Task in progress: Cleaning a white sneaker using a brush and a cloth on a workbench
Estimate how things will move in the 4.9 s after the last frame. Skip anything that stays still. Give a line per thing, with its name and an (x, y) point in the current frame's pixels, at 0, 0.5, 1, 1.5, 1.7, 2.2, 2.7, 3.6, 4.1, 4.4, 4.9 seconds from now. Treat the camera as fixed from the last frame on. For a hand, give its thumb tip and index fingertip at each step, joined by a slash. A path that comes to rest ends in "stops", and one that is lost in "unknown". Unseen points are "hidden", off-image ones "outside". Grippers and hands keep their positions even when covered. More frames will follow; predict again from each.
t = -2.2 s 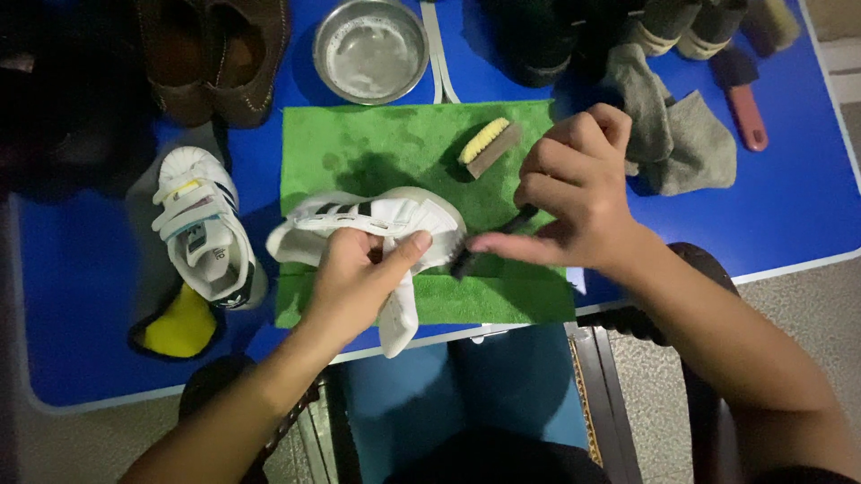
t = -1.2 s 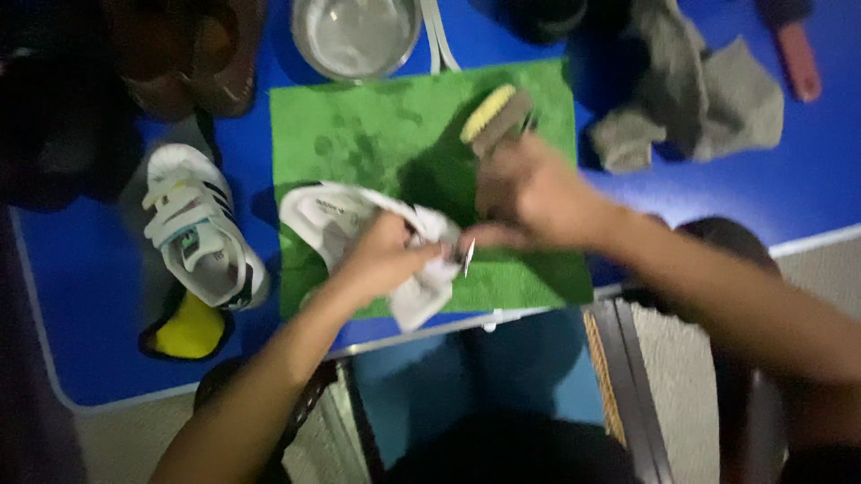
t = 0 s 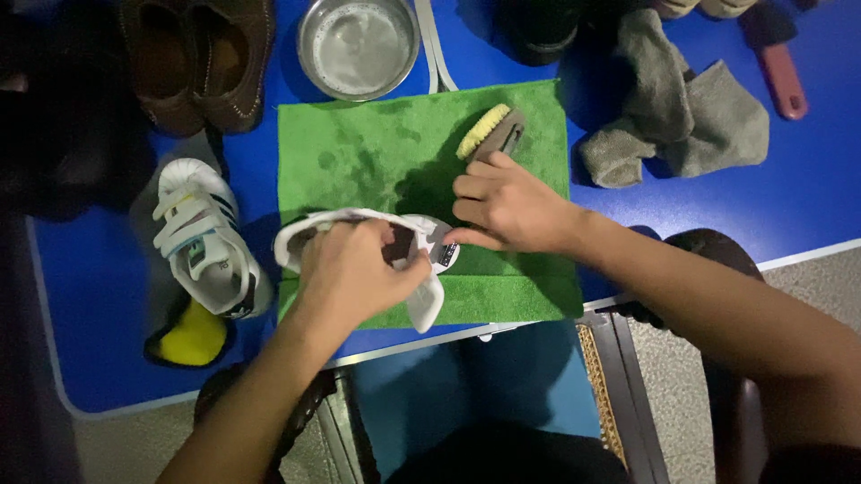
left hand: (427, 258)/(391, 251) (425, 308)/(432, 241) (421, 246)/(419, 209) (427, 239)/(416, 203) (426, 240)/(416, 205) (431, 242)/(415, 207) (427, 247)/(415, 207) (429, 244)/(411, 211) (432, 242)/(411, 206) stops

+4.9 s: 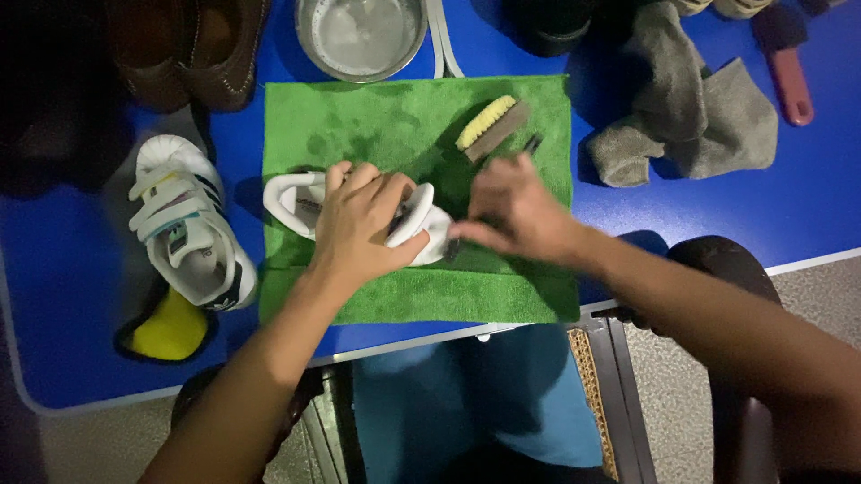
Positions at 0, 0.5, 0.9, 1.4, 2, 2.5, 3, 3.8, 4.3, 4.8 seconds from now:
black toothbrush: (492, 198) (506, 180) (506, 175) (501, 178) (501, 181) (510, 174) (520, 164) (523, 152) (516, 186) (508, 205)
left hand: (433, 231)/(410, 199) (431, 231)/(412, 201) (426, 223)/(412, 200) (428, 224)/(410, 198) (429, 220)/(405, 193) (424, 209)/(400, 190) (429, 218)/(401, 196) (424, 236)/(406, 211) stops
right hand: (450, 234)/(476, 222) (459, 213)/(489, 201) (455, 215)/(488, 201) (452, 215)/(485, 204) (448, 214)/(488, 208) (451, 202)/(488, 201) (466, 188)/(503, 186) (472, 182)/(506, 179) (463, 201)/(500, 202) (463, 215)/(490, 218)

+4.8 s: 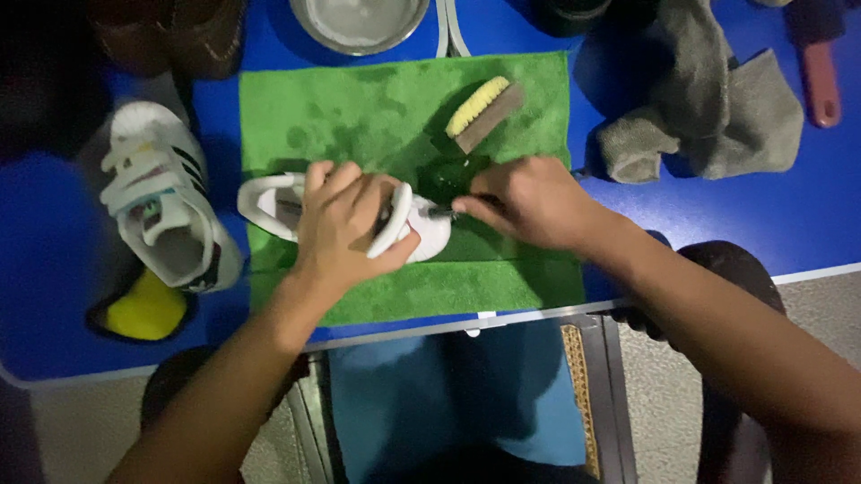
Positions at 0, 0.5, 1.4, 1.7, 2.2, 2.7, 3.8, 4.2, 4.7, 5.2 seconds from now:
black toothbrush: (509, 194) (510, 187) (518, 197) (514, 215) (516, 211) (513, 205) (495, 200) (498, 197) (500, 205) (519, 169)
left hand: (412, 221)/(398, 197) (413, 220)/(399, 193) (414, 213)/(396, 190) (412, 218)/(397, 191) (425, 221)/(400, 189) (424, 220)/(398, 188) (417, 219)/(393, 190) (418, 210)/(392, 184) (411, 208)/(388, 183) (410, 204)/(384, 180)
right hand: (460, 203)/(489, 207) (465, 200)/(497, 205) (468, 206)/(491, 209) (465, 242)/(495, 240) (464, 221)/(496, 229) (465, 217)/(492, 223) (444, 246)/(465, 236) (443, 232)/(478, 230) (438, 234)/(476, 238) (455, 202)/(489, 197)

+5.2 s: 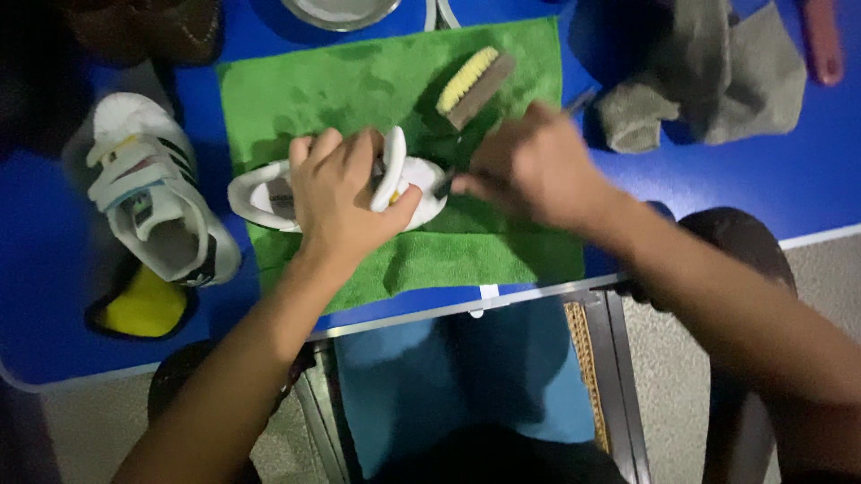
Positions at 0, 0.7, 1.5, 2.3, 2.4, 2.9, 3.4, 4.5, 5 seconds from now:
black toothbrush: (517, 142) (510, 141) (511, 171) (506, 187) (499, 185) (502, 186) (504, 183) (498, 190) (499, 188)
right hand: (452, 180)/(487, 174) (449, 179)/(478, 169) (467, 203)/(489, 206) (481, 213)/(493, 221) (462, 209)/(486, 214) (459, 217)/(492, 216) (465, 208)/(494, 211) (457, 219)/(488, 221) (457, 215)/(490, 216)

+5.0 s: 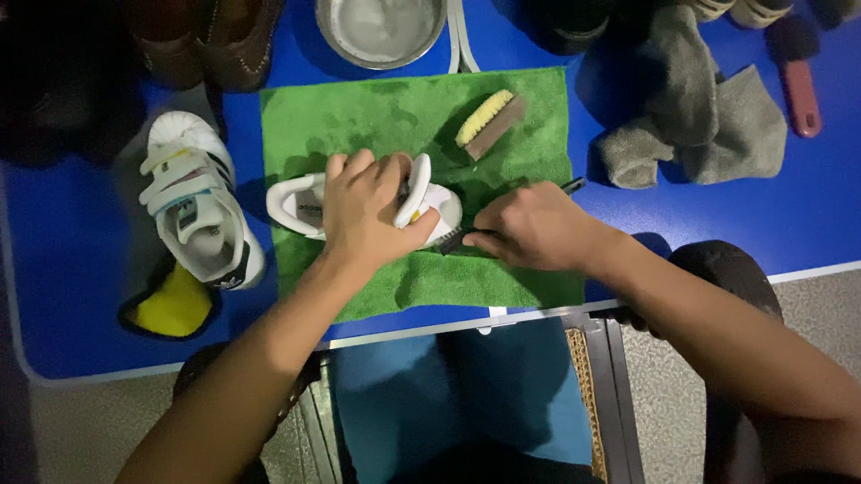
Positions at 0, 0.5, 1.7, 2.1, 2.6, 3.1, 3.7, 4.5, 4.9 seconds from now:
black toothbrush: (511, 214) (507, 212) (518, 186) (511, 196) (509, 202) (509, 196) (518, 184) (511, 197) (507, 206)
right hand: (472, 236)/(502, 239) (466, 241)/(498, 241) (475, 212)/(505, 213) (473, 219)/(490, 218) (467, 224)/(500, 224) (469, 220)/(499, 221) (471, 213)/(500, 207) (471, 226)/(499, 219) (465, 231)/(494, 228)

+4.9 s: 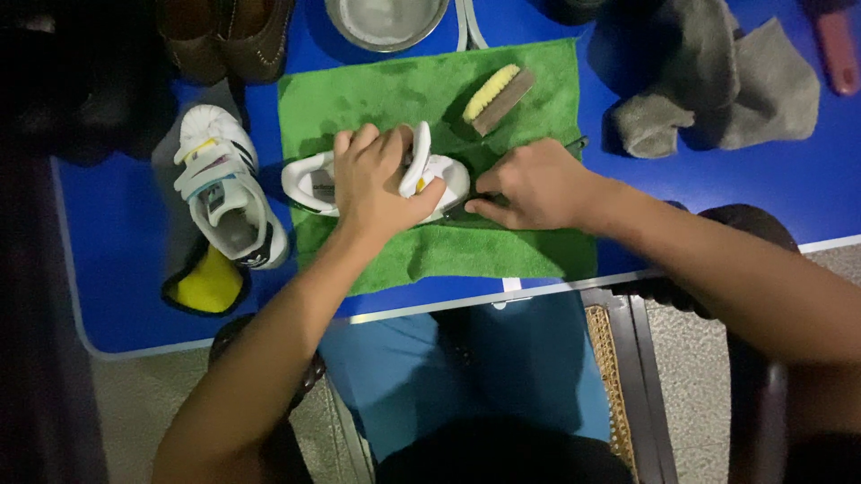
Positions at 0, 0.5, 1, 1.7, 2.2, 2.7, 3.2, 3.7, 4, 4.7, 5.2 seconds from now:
black toothbrush: (515, 179) (516, 178) (520, 162) (516, 166) (516, 167) (518, 165) (518, 168) (514, 164) (515, 160) (519, 158) (519, 153)
right hand: (474, 205)/(503, 202) (473, 204)/(494, 204) (481, 193)/(506, 185) (479, 191)/(501, 191) (478, 193)/(496, 190) (481, 191)/(504, 186) (481, 197)/(504, 192) (475, 190)/(495, 189) (480, 187)/(501, 183) (480, 191)/(502, 182) (477, 185)/(507, 181)

